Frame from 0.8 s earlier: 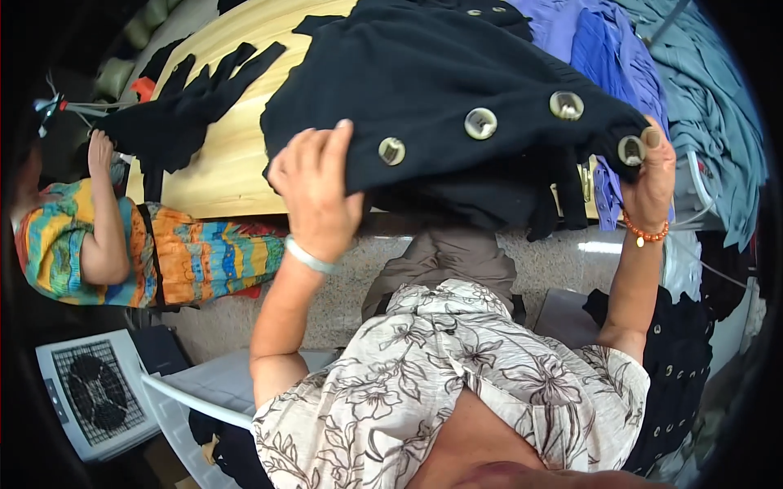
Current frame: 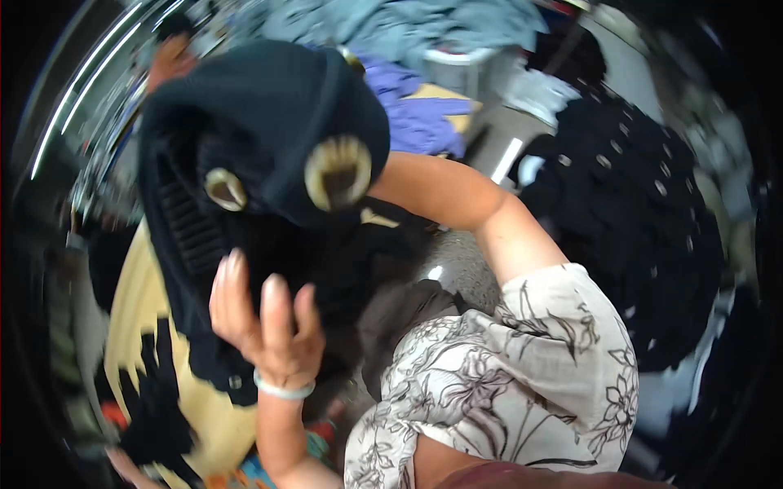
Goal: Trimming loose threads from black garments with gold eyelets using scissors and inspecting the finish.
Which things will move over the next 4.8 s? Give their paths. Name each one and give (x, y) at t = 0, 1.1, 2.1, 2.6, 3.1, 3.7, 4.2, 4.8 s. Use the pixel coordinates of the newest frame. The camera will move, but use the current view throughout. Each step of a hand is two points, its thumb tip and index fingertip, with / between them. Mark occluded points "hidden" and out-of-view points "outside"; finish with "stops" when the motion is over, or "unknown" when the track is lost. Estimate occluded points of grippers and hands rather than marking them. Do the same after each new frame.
black cardigan with large buttons: (257, 159) (631, 196) (528, 166) stops
black cardigan with large buttons: (316, 305) (316, 305) (226, 309) (225, 305) (246, 294) (253, 307) (278, 322) (262, 365)
left hand: (295, 285)/(274, 266) (253, 300)/(217, 284) (228, 375)/(216, 363) (163, 354)/(155, 341) (190, 320)/(176, 312) (264, 394)/(259, 386) (298, 419)/(296, 410) outside
right hand: (348, 52)/outside (687, 126)/(698, 121) (260, 120)/(243, 120) (244, 84)/(232, 81) (245, 145)/(237, 139) (336, 287)/(326, 281) (402, 308)/(389, 311) (474, 161)/(478, 200)

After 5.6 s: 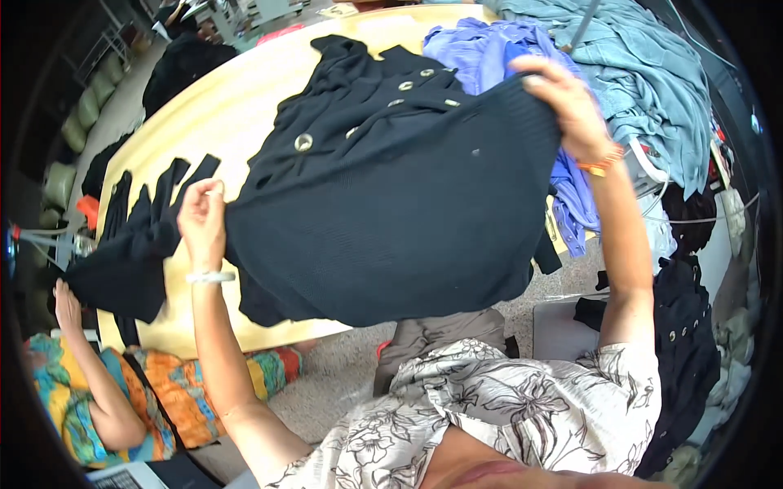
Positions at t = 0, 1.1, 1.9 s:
black cardigan with large buttons: (398, 220) (403, 194) (379, 227)
left hand: (218, 187)/(218, 182) (207, 197)/(201, 187) (331, 303)/(313, 288)
right hand: (529, 81)/(513, 70) (536, 66)/(529, 49) (429, 261)/(409, 233)

